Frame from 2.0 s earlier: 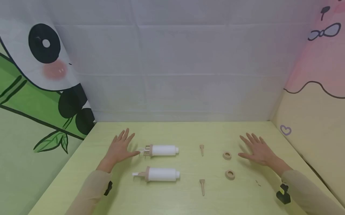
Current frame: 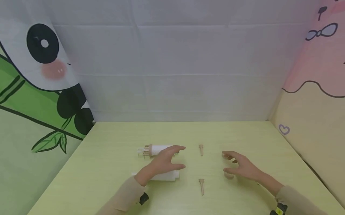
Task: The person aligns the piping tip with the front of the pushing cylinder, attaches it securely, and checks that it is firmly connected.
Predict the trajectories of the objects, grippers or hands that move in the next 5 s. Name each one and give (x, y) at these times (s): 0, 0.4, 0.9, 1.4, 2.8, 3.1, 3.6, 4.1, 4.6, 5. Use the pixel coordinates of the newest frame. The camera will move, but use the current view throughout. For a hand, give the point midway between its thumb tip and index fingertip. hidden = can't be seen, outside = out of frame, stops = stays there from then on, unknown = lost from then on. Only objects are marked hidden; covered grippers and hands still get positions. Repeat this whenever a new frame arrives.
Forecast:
long beige piping tip: (202, 186) (202, 186) (202, 186) (202, 186) (205, 184) (207, 178) (203, 169) (202, 160) (198, 152) (199, 152)
beige screw ring: (229, 174) (229, 174) (229, 174) (229, 174) (229, 174) (228, 174) (222, 169) (216, 158) (210, 154) (206, 153)
left hand: (180, 156) (189, 163) (195, 171) (197, 176) (198, 175) (200, 171) (195, 163) (193, 155) (189, 148) (189, 147)
right hand: (218, 160) (219, 163) (219, 168) (220, 170) (220, 172) (220, 174) (215, 168) (209, 158) (204, 154) (200, 154)

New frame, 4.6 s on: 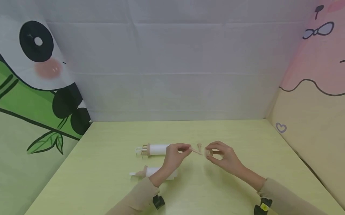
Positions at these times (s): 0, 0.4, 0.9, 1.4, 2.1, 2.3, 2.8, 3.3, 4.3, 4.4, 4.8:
long beige piping tip: (196, 151) (197, 151) (198, 150) (203, 151) (207, 152) (207, 152) (206, 154) (206, 154) (202, 158) stops
beige screw ring: (208, 153) (204, 153) (202, 151) (201, 150) (200, 151) (200, 151) (200, 153) (198, 153) (195, 157) stops
left hand: (187, 147) (187, 147) (191, 148) (193, 149) (194, 150) (194, 151) (193, 151) (189, 152) (149, 165) (148, 167) (147, 170)
right hand: (202, 154) (198, 153) (197, 151) (196, 150) (195, 151) (195, 151) (194, 151) (193, 152) (190, 157) stops

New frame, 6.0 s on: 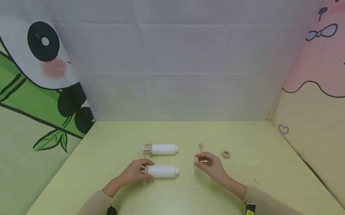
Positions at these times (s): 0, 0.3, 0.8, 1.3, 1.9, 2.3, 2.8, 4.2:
white piping cylinder with beige plunger handle: (160, 171) (161, 169) (165, 166) (169, 164) (171, 163) (169, 162) stops
beige screw ring: (196, 161) (194, 163) (192, 163) (191, 163) (191, 163) (189, 161) stops
left hand: (150, 170) (151, 169) (153, 165) (158, 163) (160, 163) stops

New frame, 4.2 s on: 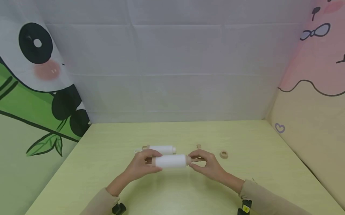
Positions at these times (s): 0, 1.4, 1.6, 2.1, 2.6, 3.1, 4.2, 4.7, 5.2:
long beige piping tip: (196, 160) (196, 161) (196, 161) (196, 160) (197, 160) (195, 162) (196, 163) (195, 163) (192, 168)
beige screw ring: (188, 160) (189, 161) (188, 161) (189, 161) (189, 161) (187, 162) (188, 164) (187, 163) (184, 167)

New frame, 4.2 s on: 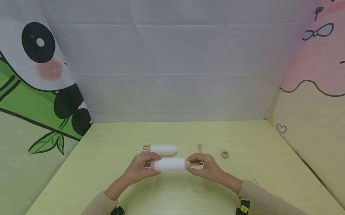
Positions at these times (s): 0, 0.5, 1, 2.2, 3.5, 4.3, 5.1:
white piping cylinder with beige plunger handle: (167, 164) (167, 165) (165, 167) (141, 173) (141, 174) stops
long beige piping tip: (195, 164) (195, 164) (191, 169) (166, 170) (166, 173) stops
beige screw ring: (187, 164) (187, 164) (184, 168) (159, 170) (159, 173) stops
left hand: (156, 165) (155, 166) (153, 168) (130, 172) (131, 172) (142, 165) (174, 148)
right hand: (183, 166) (182, 165) (182, 165) (193, 164) (193, 165) (194, 163) (202, 158)

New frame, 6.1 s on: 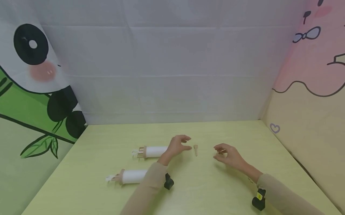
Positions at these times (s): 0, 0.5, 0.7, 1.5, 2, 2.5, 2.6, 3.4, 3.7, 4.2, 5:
short beige piping tip: (196, 150) (196, 150) (196, 150) (197, 153) (198, 153) (199, 154) (199, 154) (196, 148) (187, 144) (179, 148) (177, 150)
beige screw ring: (220, 154) (220, 154) (220, 154) (220, 154) (220, 154) (219, 154) (219, 154) (213, 152) (204, 151) (191, 152) (182, 153)
left hand: (186, 143) (189, 145) (190, 144) (192, 148) (190, 149) (190, 150) (190, 150) (186, 144) (178, 141) (170, 144) (169, 146)
right hand: (209, 152) (212, 150) (211, 150) (212, 151) (213, 151) (213, 153) (213, 153) (207, 150) (199, 149) (186, 152) (178, 152)

